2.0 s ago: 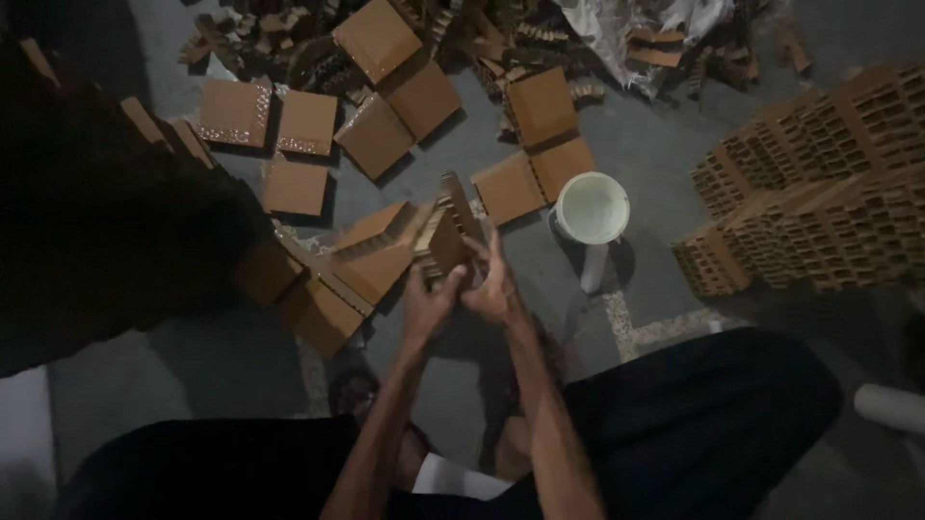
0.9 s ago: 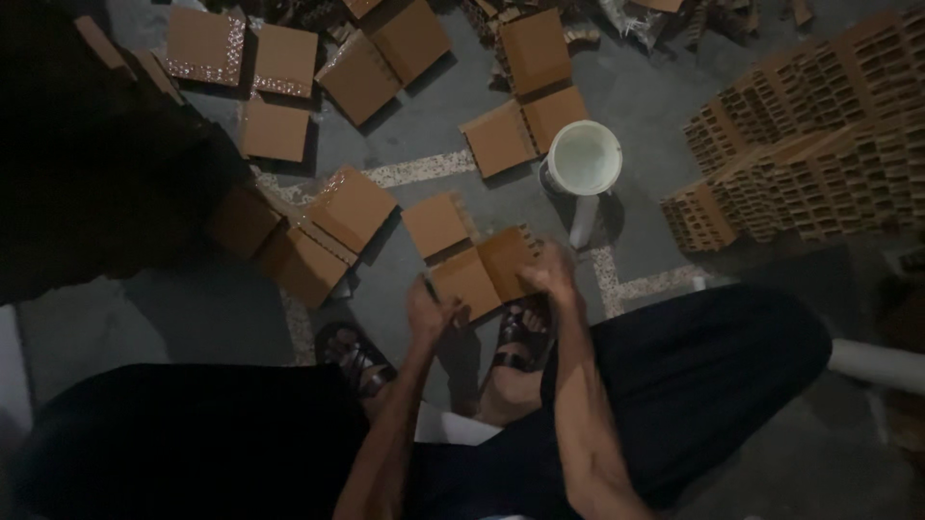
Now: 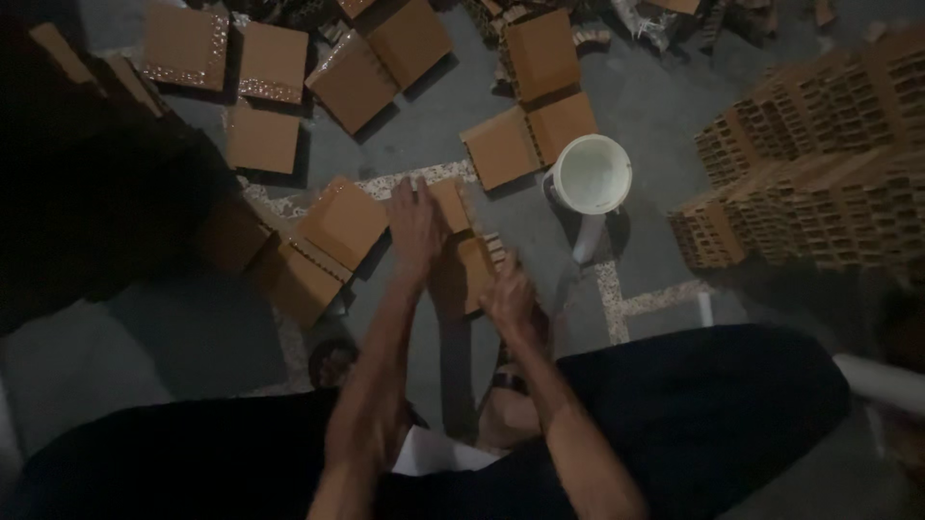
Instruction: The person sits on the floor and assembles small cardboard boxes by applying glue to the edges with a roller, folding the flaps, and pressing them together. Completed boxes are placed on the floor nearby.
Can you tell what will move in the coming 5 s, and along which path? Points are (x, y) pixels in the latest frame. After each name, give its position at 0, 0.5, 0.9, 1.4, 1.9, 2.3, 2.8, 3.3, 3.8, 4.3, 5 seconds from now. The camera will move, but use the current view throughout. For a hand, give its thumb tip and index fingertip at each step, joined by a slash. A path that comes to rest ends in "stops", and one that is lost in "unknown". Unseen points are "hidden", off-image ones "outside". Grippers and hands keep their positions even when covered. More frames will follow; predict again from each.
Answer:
three-panel honeycomb cardboard piece: (458, 253) (460, 262) (464, 269) (464, 276) (478, 285) (481, 281) (480, 280) (480, 278) (481, 284) (479, 293) (468, 283)
thin yellow rubber band: hidden hidden hidden hidden hidden hidden hidden hidden (504, 253) (501, 250) (464, 283)
left hand: (432, 217)/(419, 181) (435, 222)/(444, 219) (459, 260)/(482, 226) (479, 252)/(480, 225) (482, 256)/(480, 234) (481, 255)/(481, 234) (485, 251)/(480, 231) (493, 256)/(486, 234) (497, 256)/(491, 237) (491, 260)/(495, 226) (429, 269)/(423, 229)
right hand: (490, 281)/(510, 252) (491, 279)/(508, 251) (487, 278)/(507, 247) (490, 278)/(502, 244) (527, 267)/(522, 256) (536, 282)/(546, 284) (556, 252)/(559, 258) (550, 237)/(548, 235) (511, 246)/(509, 247) (510, 246)/(508, 245) (509, 277)/(502, 220)

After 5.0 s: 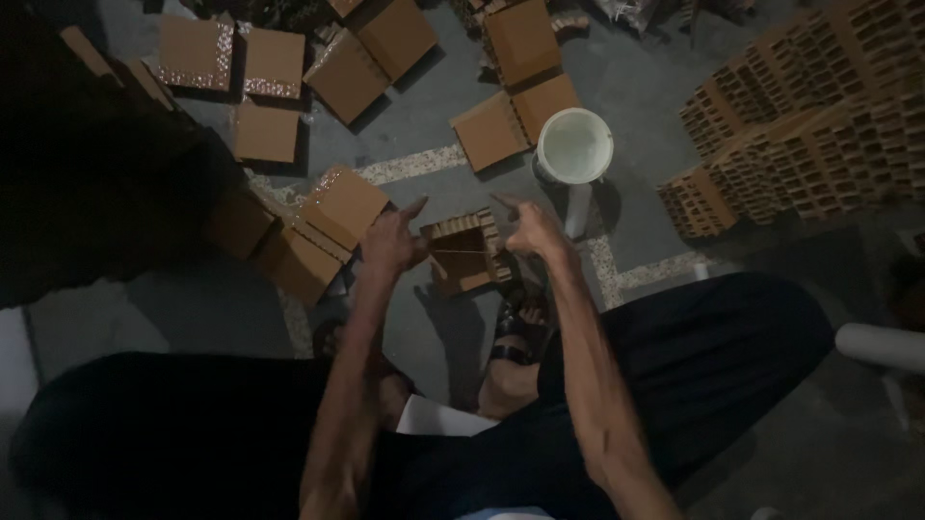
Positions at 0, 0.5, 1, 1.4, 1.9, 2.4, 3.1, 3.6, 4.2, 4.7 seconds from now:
three-panel honeycomb cardboard piece: (467, 253) (466, 260) (483, 255) (484, 254) (470, 232) (432, 184) (435, 258) (435, 268) (439, 273) (440, 276)
thin yellow rubber band: (462, 251) (460, 265) hidden hidden hidden hidden (457, 257) (463, 265) (472, 273) (472, 277)
left hand: (428, 237)/(422, 199) (422, 248)/(427, 231) (503, 229)/(447, 186) (495, 223)/(448, 182) (474, 229)/(446, 193) (416, 207)/(407, 198) (378, 232)/(387, 202) (405, 247)/(394, 214) (414, 259)/(380, 215) (417, 265)/(386, 220)
right hand: (507, 245)/(497, 191) (491, 266)/(493, 221) (497, 257)/(496, 230) (504, 278)/(507, 254) (503, 253)/(505, 243) (437, 256)/(438, 225) (691, 293)/(622, 107) (641, 331)/(606, 141) (631, 328)/(580, 152) (630, 327)/(570, 158)

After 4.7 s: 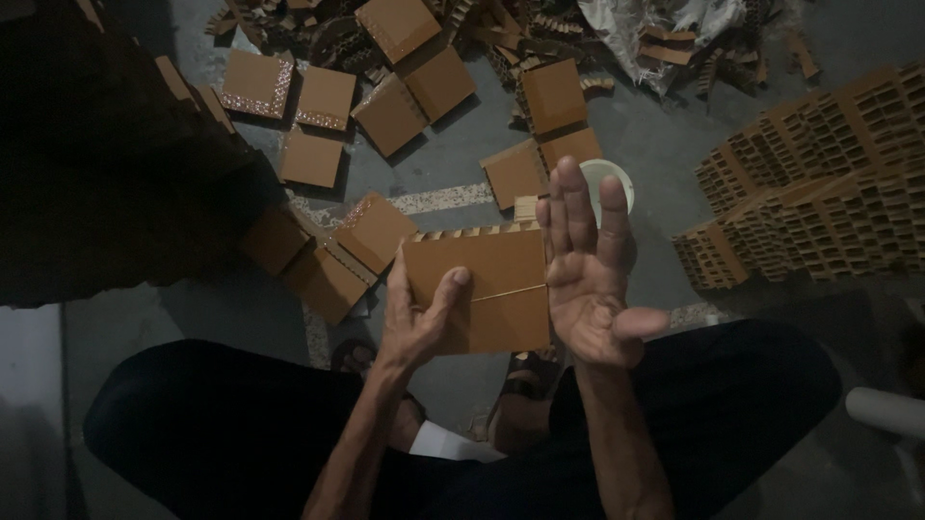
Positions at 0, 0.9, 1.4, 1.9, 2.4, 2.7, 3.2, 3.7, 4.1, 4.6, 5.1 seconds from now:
three-panel honeycomb cardboard piece: (480, 287) (480, 287) (482, 287) (494, 300) (495, 302) (491, 296) (482, 293) (497, 297) (495, 304) (496, 298) (481, 282)
thin yellow rubber band: (507, 292) (507, 292) (510, 292) (523, 301) (525, 303) (517, 300) (507, 296) (522, 300) (519, 306) (517, 304) (503, 293)
left hand: (461, 275)/(431, 237) (463, 274)/(443, 240) (463, 274)/(445, 246) (487, 279)/(465, 251) (488, 285)/(467, 253) (477, 277)/(462, 254) (465, 271)/(452, 248) (484, 278)/(473, 254) (484, 284)/(474, 258) (483, 279)/(481, 264) (452, 260)/(452, 250)
right hand: (664, 322)/(611, 181) (662, 317)/(603, 180) (660, 314)/(600, 182) (705, 257)/(665, 129) (698, 271)/(658, 146) (685, 293)/(669, 160) (687, 323)/(647, 187) (701, 259)/(671, 142) (695, 258)/(666, 146) (685, 315)/(656, 185) (657, 335)/(631, 202)

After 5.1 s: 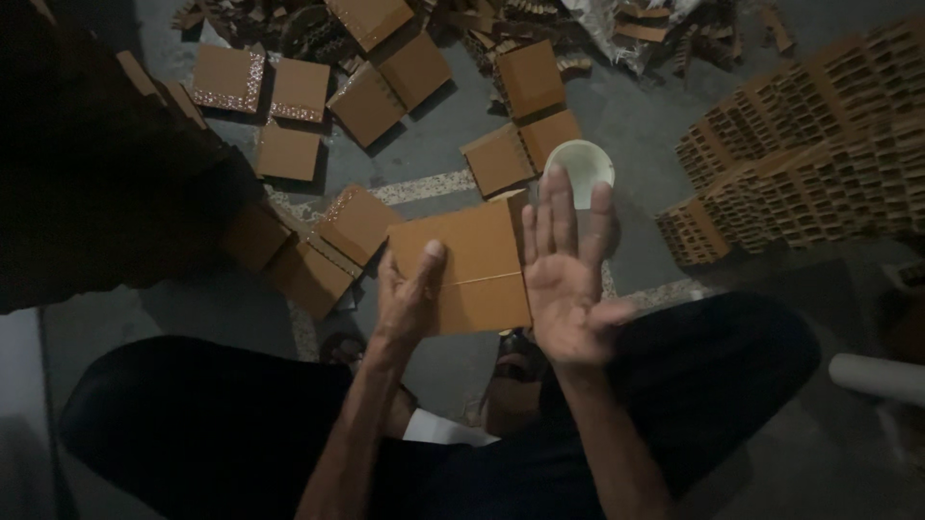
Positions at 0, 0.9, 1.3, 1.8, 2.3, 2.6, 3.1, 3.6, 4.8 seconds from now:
three-panel honeycomb cardboard piece: (462, 269) (467, 274) (468, 275) (481, 261) (474, 273) (480, 280) (481, 286) (479, 283) (485, 290)
thin yellow rubber band: (486, 279) (486, 285) (489, 284) (467, 287) (466, 308) (475, 314) (477, 319) (490, 298) (505, 296)
left hand: (432, 248)/(433, 238) (442, 253)/(448, 241) (439, 252)/(446, 240) (412, 245)/(440, 239) (413, 261)/(435, 246) (421, 264)/(431, 246) (428, 266)/(447, 252) (441, 263)/(452, 250) (462, 267)/(468, 256)
right hand: (632, 312)/(604, 180) (647, 272)/(608, 151) (640, 262)/(607, 133) (767, 268)/(716, 162) (563, 241)/(594, 145) (563, 262)/(592, 158) (558, 268)/(582, 161) (614, 280)/(619, 147) (677, 278)/(646, 154)

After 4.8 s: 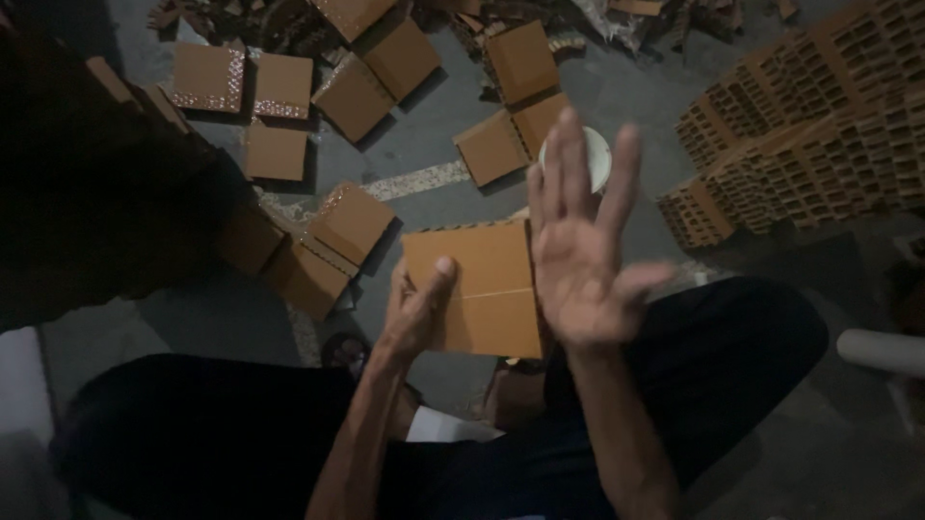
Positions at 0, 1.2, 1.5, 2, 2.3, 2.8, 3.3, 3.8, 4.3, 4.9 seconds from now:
three-panel honeycomb cardboard piece: (474, 287) (487, 290) (459, 272) (467, 267) (460, 260) (445, 219) (464, 227) (786, 238) hidden hidden
three-panel honeycomb cardboard piece: (308, 261) (308, 261) (308, 261) (308, 261) (308, 261) (308, 261) (308, 261) (302, 255) (313, 242) (356, 199)
thin yellow rubber band: (496, 293) (506, 292) (481, 290) (473, 299) (458, 293) hidden hidden hidden hidden hidden
left hand: (449, 266)/(457, 252) (456, 266)/(467, 254) (426, 255)/(434, 240) (410, 256)/(424, 251) (397, 248)/(423, 239) (410, 241)/(414, 234) (441, 263)/(450, 267) (314, 285)/(310, 292) (328, 276)/(334, 275) (355, 243)/(344, 214)
right hand: (668, 283)/(634, 146) (666, 244)/(650, 105) (641, 303)/(611, 170) (633, 232)/(618, 145) (642, 204)/(625, 154) (457, 312)/(523, 240) (513, 240)/(514, 251) (786, 266)/(756, 226) (601, 218)/(585, 202) (509, 228)/(475, 247)

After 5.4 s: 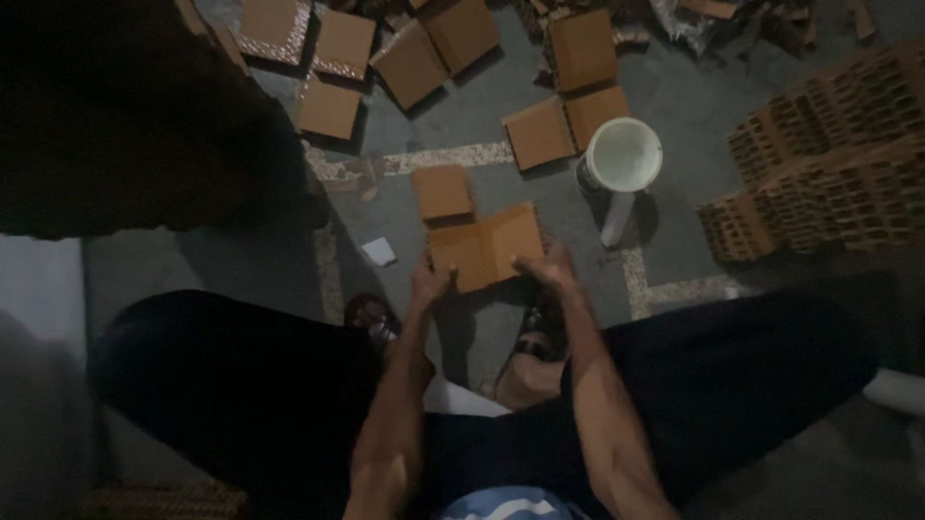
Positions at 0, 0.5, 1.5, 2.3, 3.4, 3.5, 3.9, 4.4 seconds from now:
three-panel honeycomb cardboard piece: (465, 238) (463, 246) (471, 233) (472, 246) (478, 253) (480, 252) (491, 256) (490, 259)
left hand: (454, 259)/(437, 244) (455, 276)/(431, 271) (442, 194)/(433, 183) (463, 230)/(484, 205) (494, 234)/(487, 211) (499, 233)/(484, 209) (492, 234)/(481, 213) (494, 247)/(492, 224)
right hand: (513, 257)/(529, 242) (509, 249)/(523, 230) (496, 254)/(507, 236) (499, 250)/(508, 238) (499, 242)/(500, 236) (495, 248)/(500, 234) (573, 250)/(580, 249) (562, 257)/(564, 258)

